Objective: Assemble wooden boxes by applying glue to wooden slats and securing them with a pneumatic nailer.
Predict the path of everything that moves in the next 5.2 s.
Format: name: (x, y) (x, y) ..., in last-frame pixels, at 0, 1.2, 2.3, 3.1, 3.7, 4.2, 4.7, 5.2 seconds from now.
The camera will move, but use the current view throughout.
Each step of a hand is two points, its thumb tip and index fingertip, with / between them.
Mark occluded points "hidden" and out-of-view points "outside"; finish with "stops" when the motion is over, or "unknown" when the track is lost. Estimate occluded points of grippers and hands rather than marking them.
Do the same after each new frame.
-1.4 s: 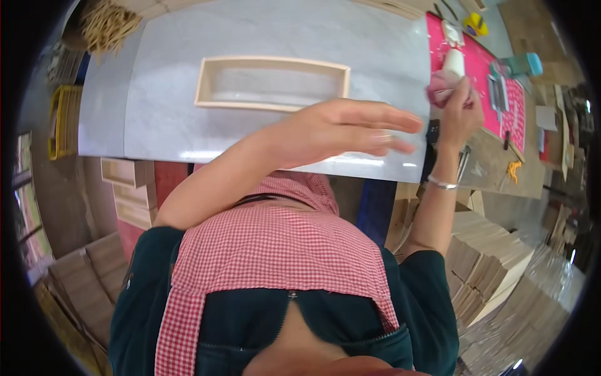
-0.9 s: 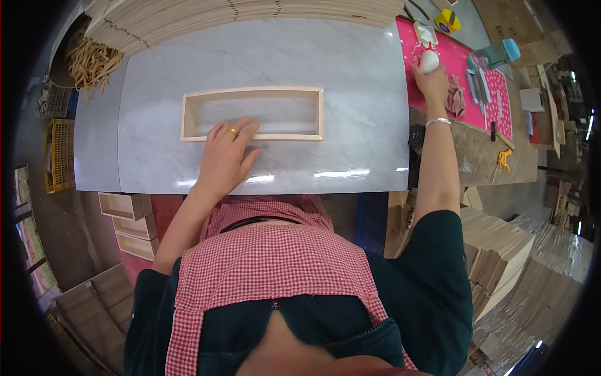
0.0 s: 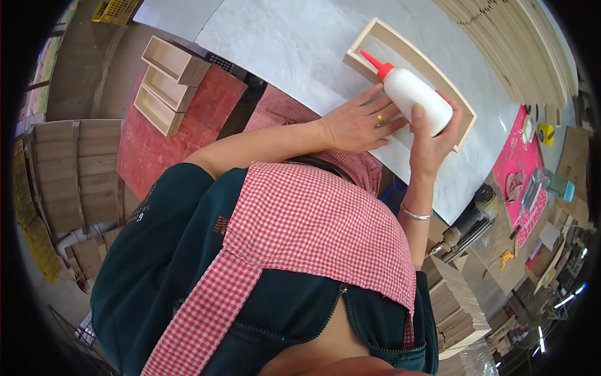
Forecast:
white glue bottle with red nozzle: (414, 97) (417, 58) (471, 127) (486, 167) (468, 195) (396, 99) (427, 138) (457, 181)
right hand: (417, 107)/(442, 96) (407, 67)/(440, 55) (461, 129)/(490, 133) (477, 165)/(499, 174) (460, 195)/(483, 201) (387, 109)/(423, 98) (416, 142)/(451, 139) (449, 182)/(473, 188)

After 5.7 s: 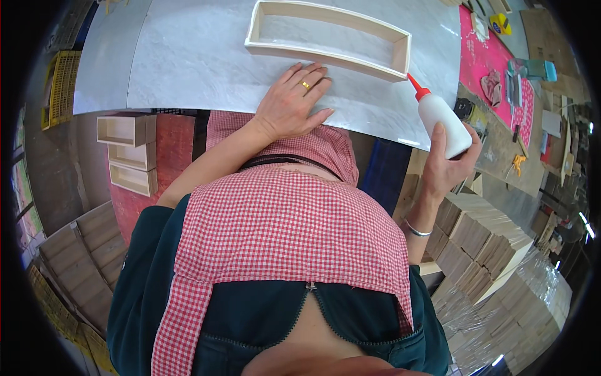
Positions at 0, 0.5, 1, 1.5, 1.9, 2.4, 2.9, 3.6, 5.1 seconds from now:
rectangular wooden box frame: (329, 39) (329, 39) (329, 39) (329, 39) (329, 39) (329, 39) (329, 39) (329, 39) (326, 70)
thin wooden base panel: hidden hidden hidden (508, 273) (553, 267) (338, 24) (324, 26) (320, 31) (339, 46)
white glue bottle with red nozzle: (442, 123) (491, 51) (489, 60) stops
left hand: (328, 109)/(328, 82) (354, 141)/(369, 112) (299, 130)/(315, 124) (259, 109)/(260, 107) (219, 87)/(222, 95) (237, 71)/(234, 56) (266, 49)/(261, 39) (264, 46)/(259, 40) (246, 57)/(242, 49)
right hand: (436, 124)/(459, 125) (484, 52)/(497, 68) (493, 73)/(497, 79) (504, 266)/(497, 281) (537, 258)/(530, 274) (402, 69)/(404, 12) (382, 55)/(371, 5) (374, 55)/(361, 13) (407, 93)/(408, 91)

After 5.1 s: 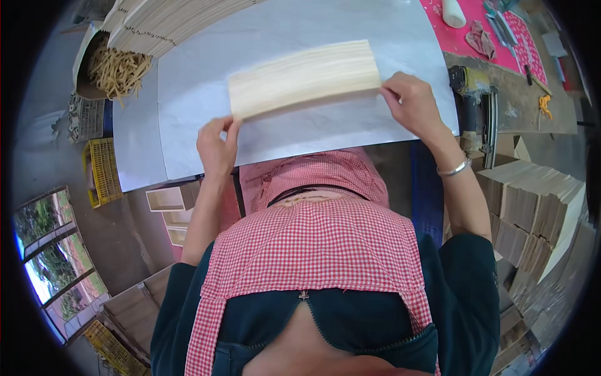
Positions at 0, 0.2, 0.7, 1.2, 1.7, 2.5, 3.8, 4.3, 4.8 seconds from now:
thin wooden base panel: (304, 78) (304, 86) (302, 89) (301, 91) (300, 91) (299, 89) (304, 88) (302, 90) (301, 93)
left hand: (239, 118)/(234, 114) (237, 146)/(229, 143) (348, 106)/(332, 87) (350, 106)/(336, 86) (337, 96)/(321, 70) (232, 103)/(229, 102) (353, 102)/(341, 84) (354, 99)/(342, 84) (366, 94)/(356, 69)
right hand: (386, 89)/(386, 87) (388, 95)/(388, 93) (366, 57)/(368, 57) (365, 57)/(369, 58) (364, 57)/(368, 56) (363, 54)/(367, 57) (385, 100)/(384, 98) (436, 93)/(448, 79) (474, 109)/(489, 105)

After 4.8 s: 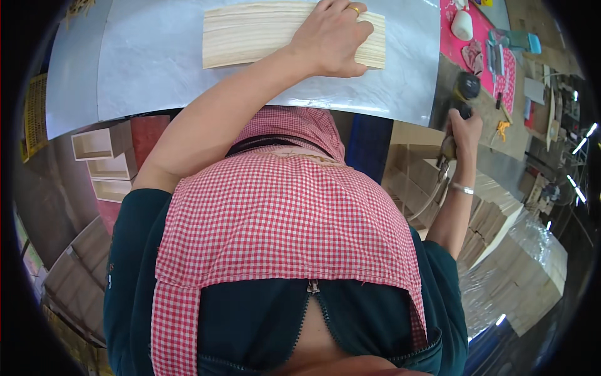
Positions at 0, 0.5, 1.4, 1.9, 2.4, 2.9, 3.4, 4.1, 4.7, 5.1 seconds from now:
thin wooden base panel: (293, 36) (296, 36) (297, 39) (296, 42) (297, 42) (293, 40) (319, 24) (340, 23) (354, 19) (359, 19)
pneumatic nailer: (462, 105) (440, 112) (440, 77) (441, 60) (436, 32) (434, 33) (431, 88) (420, 78) (388, 81) (385, 80)
left hand: (368, 62)/(364, 34) (368, 56)/(366, 34) (367, 62)/(365, 38) (362, 62)/(362, 40) (362, 61)/(363, 39) (359, 60)/(363, 30) (267, 54)/(265, 26) (297, 52)/(289, 28) (300, 59)/(294, 19) (307, 60)/(300, 21)
right hand: (448, 109)/(461, 111) (425, 121)/(434, 118) (425, 88)/(433, 89) (433, 73)/(440, 79) (430, 44)/(438, 57) (427, 45)/(436, 55) (420, 102)/(429, 102) (406, 94)/(414, 95) (378, 103)/(391, 96) (373, 110)/(387, 91)

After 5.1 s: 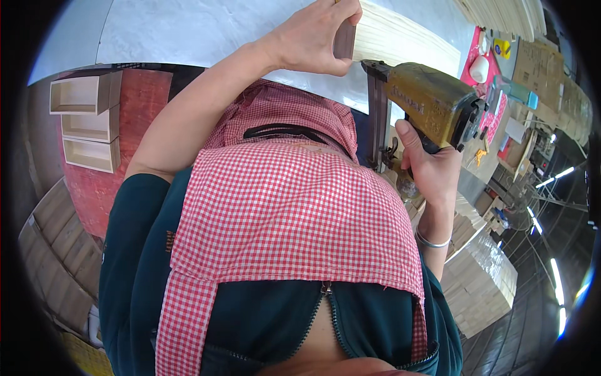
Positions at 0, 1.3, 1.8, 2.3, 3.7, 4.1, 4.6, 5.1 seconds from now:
rectangular wooden box frame: (347, 40) (332, 39) (314, 28) (304, 30) (312, 32) (310, 32) (330, 19) outside
thin wooden base panel: (406, 43) (378, 20) (354, 12) (332, 34) (383, 47) (380, 49) (344, 2) outside
pneumatic nailer: (424, 111) (418, 70) (406, 59) (397, 29) (454, 60) (453, 61) (473, 121) (442, 119)
left hand: (344, 60)/(352, 23) (334, 58)/(335, 23) (328, 54)/(306, 23) (316, 54)/(290, 34) (368, 65)/(380, 38) (367, 66)/(380, 40) (312, 8)/outside (199, 22)/(197, 9)
right hand: (398, 127)/(411, 113) (385, 85)/(403, 75) (379, 73)/(395, 68) (373, 41)/(387, 41) (441, 64)/(446, 67) (440, 68)/(445, 73) (456, 125)/(464, 123) (435, 119)/(451, 122)

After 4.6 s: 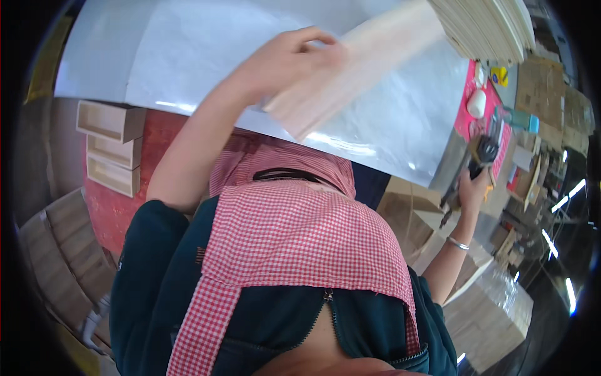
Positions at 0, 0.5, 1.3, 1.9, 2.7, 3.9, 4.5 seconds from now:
rectangular wooden box frame: (349, 80) (259, 53) (110, 150) (103, 145) hidden hidden hidden
thin wooden base panel: (362, 62) (252, 52) (108, 151) hidden hidden hidden hidden
white glue bottle with red nozzle: (477, 102) (477, 102) (477, 102) (477, 102) (477, 102) (477, 102) (460, 92)
pneumatic nailer: (480, 160) (450, 161) (449, 169) (449, 177) stops
bundle of long grooved wooden slats: hidden hidden hidden hidden outside (324, 14) (278, 31)
left hand: (333, 70)/(322, 48) (225, 73)/(222, 58) (113, 165)/(112, 161) (112, 165)/(113, 167) (82, 100)/(89, 93) outside (195, 15)/(202, 25)
right hand: (464, 166)/(472, 162) (445, 159)/(459, 160) (463, 131)/(473, 134) (426, 95)/(442, 90) (500, 41)/(492, 50) (442, 106)/(440, 108) (440, 102)/(446, 97)

